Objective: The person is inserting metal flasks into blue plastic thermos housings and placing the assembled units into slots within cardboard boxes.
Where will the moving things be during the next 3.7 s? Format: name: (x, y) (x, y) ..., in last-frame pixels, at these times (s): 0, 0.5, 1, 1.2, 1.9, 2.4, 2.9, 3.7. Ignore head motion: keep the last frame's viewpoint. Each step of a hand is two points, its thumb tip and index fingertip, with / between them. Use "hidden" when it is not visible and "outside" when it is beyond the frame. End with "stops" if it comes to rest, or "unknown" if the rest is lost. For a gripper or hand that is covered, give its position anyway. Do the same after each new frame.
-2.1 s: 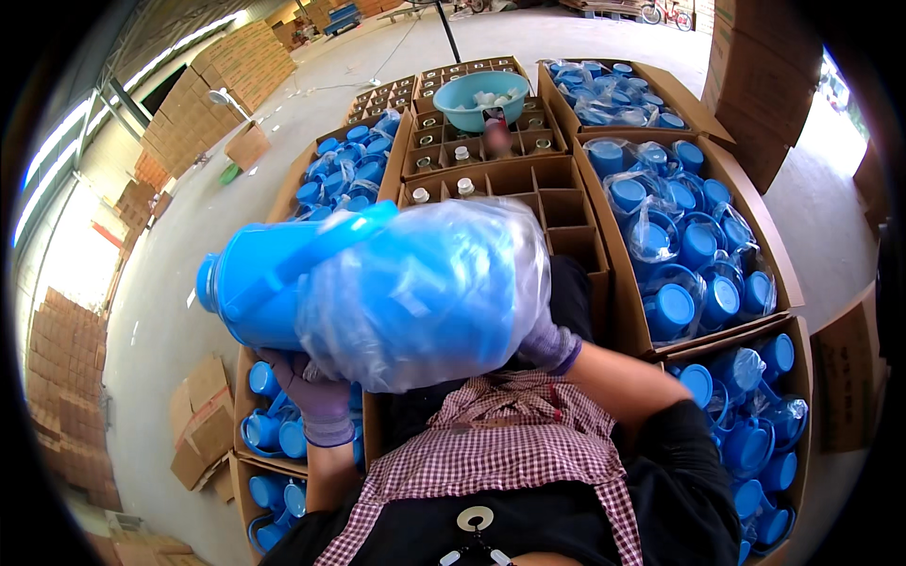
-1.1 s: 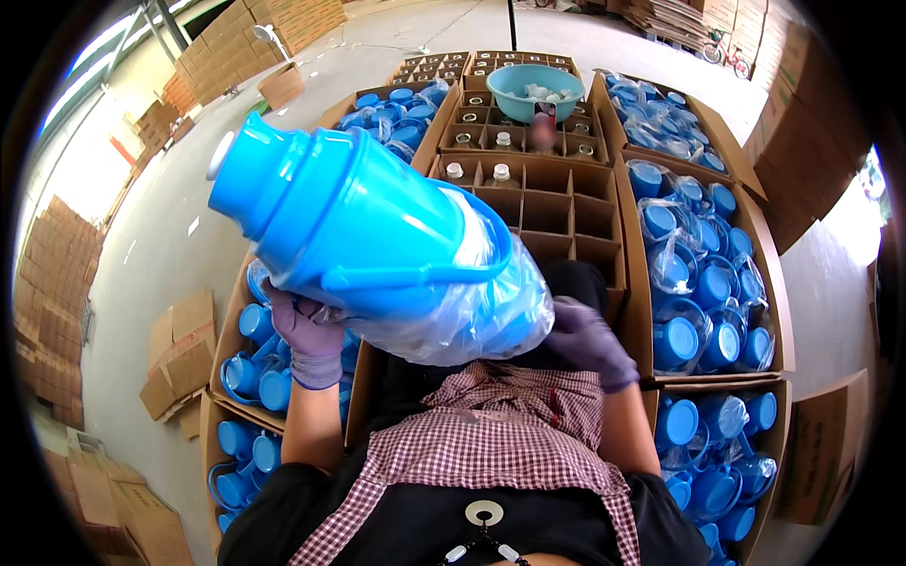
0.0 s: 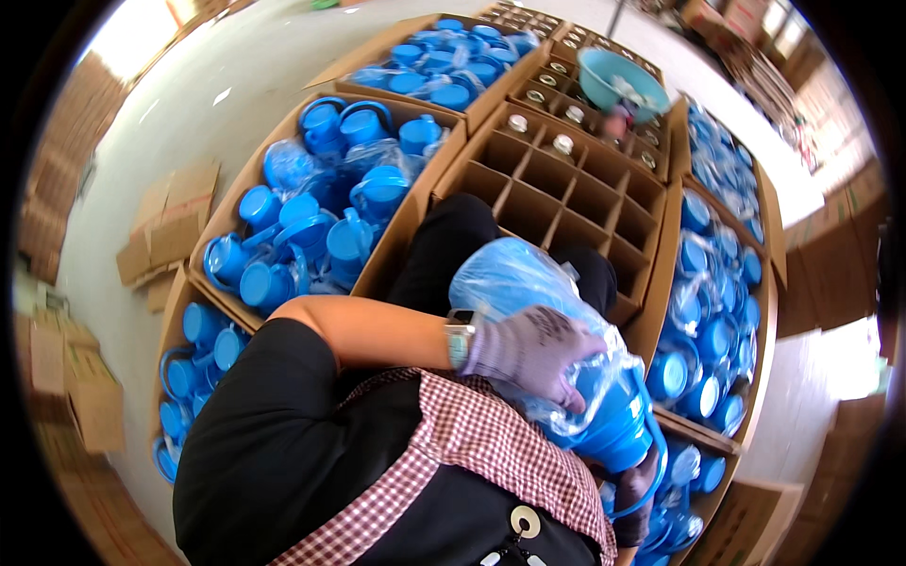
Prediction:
blue thermos in clear plastic bag: (559, 354) (519, 194) (314, 159) (317, 167) (325, 182) (330, 190) stops
blue thermos cup lid: (382, 188) (382, 188) (382, 188) (382, 188) (382, 188) (382, 188) (382, 184) (330, 168)
left hand: (576, 400)/(598, 346) (661, 299)/(684, 264) (349, 176)/(340, 155) (331, 165)/(323, 151) (333, 205)/(328, 199) (307, 163)/(297, 159) (376, 213)/(388, 172) (337, 193)/(320, 159)
right hand: (620, 456)/(643, 416) (622, 312)/(658, 261) (325, 137)/(294, 130) (313, 139)/(277, 153) (352, 157)/(322, 159) (402, 207)/(397, 194) (378, 243)/(380, 231) (378, 211)/(381, 182)

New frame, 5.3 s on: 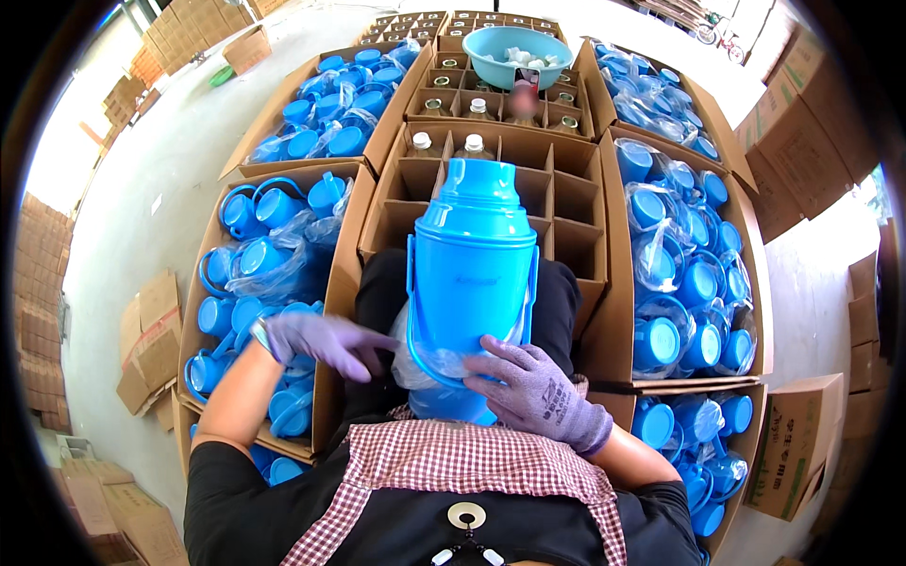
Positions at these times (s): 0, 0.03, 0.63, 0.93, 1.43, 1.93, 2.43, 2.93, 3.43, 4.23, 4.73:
blue thermos housing body: (470, 318) (472, 315) (458, 287) stops
blue thermos shoulder top with spout: (477, 205) (480, 202) (464, 201) (460, 197) (458, 185) (456, 189) (461, 191) (439, 157) (376, 189) (349, 179) (359, 151)
silver flask with white stopper: (474, 150) (474, 150) (474, 150) (474, 150) (474, 150) (474, 150) (474, 150) (474, 150) (472, 150) (465, 117) (457, 171)
left hand: (378, 363)/(397, 338) (368, 345)/(383, 328) (382, 205)/(412, 201) (416, 218)/(420, 184) (404, 213)/(421, 190) (403, 212)/(415, 201) (394, 207)/(397, 206) (386, 149)/(422, 154) (333, 179)/(376, 168) (354, 134)/(396, 125) (351, 124)/(393, 118)
right hand: (497, 407)/(476, 384) (501, 404)/(477, 381) (518, 213)/(509, 207) (506, 233)/(503, 212) (500, 222)/(499, 183) (504, 244)/(499, 185) (521, 204)/(516, 177) (488, 150)/(472, 131) (470, 154)/(476, 133) outside (453, 137)/(451, 115)

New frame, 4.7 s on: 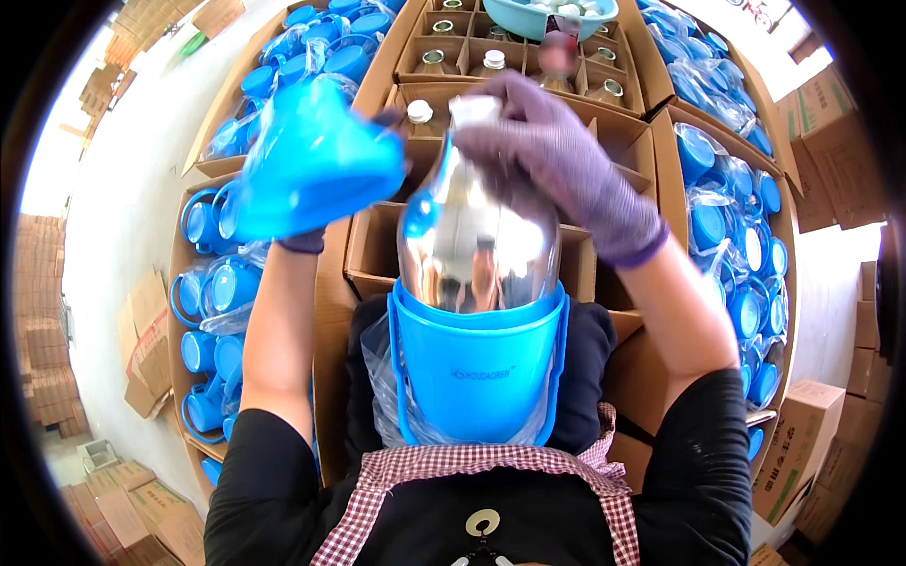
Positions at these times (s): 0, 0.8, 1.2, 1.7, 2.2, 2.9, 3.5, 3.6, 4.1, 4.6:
blue thermos housing body: (477, 371) (477, 371) (477, 371) (465, 373) (464, 462) (468, 555) (467, 556) (501, 516) (488, 536) (460, 558)
blue thermos shoulder top with spout: (314, 163) (482, 241) (478, 246) (466, 248) outside outside outside (587, 527) (549, 555) outside
left hand: (294, 125)/(361, 105) (433, 199)/(485, 180) (417, 226)/(466, 195) (433, 204)/(460, 212) (440, 231)/(447, 173) outside/(492, 469) (434, 540)/(501, 449) (499, 527)/(492, 443) (484, 543)/(499, 443) (456, 529)/(456, 449)
right hand: (467, 154)/(460, 109) (488, 213)/(485, 165) (485, 242)/(486, 152) (476, 326)/(518, 183) (391, 565)/(336, 495) outside/(547, 556) outside (586, 469)/(609, 425) (579, 526)/(600, 481) outside

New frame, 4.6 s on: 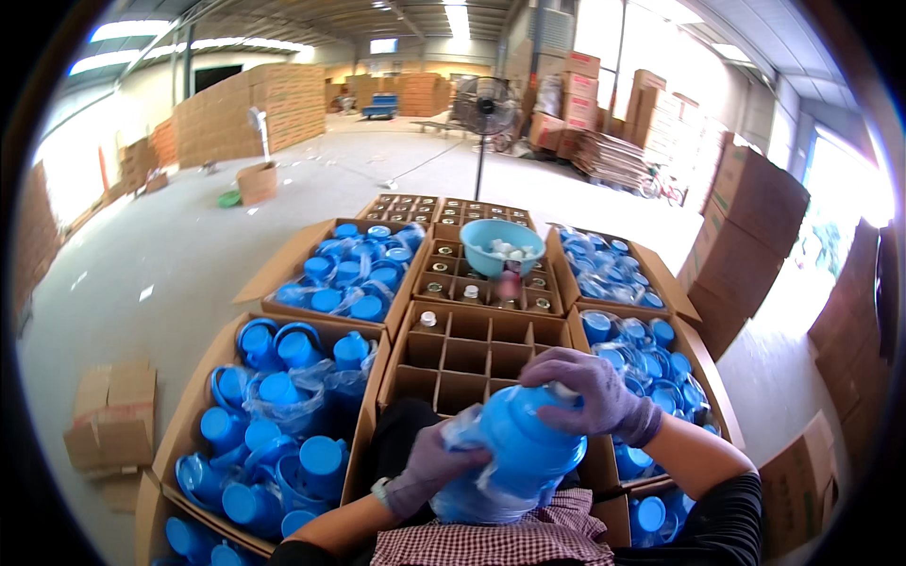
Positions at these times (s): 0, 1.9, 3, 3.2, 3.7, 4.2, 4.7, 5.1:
blue thermos housing body: (498, 470) (407, 449) (333, 403) (336, 423) (343, 429) stops
blue thermos shoulder top with spout: (535, 422) (291, 371) (332, 376) (332, 411) (334, 412) (334, 412) hidden hidden
blue thermos cup lid: (351, 350) (351, 350) (351, 350) (351, 350) (356, 346) (322, 328) (336, 407) (336, 407)
left hand: (491, 456)/(484, 413) (291, 453)/(312, 413) (322, 346)/(327, 343) (345, 392)/(349, 389) (355, 369)/(344, 330) (333, 349)/(306, 310) (328, 394)/(314, 371) (339, 409)/(323, 398)
right hand: (541, 423)/(529, 380) (522, 422)/(512, 408) (329, 400)/(337, 346) (336, 422)/(340, 396) (357, 373)/(360, 356) (364, 368)/(362, 346) (360, 364)/(373, 346) (367, 362)/(371, 351)

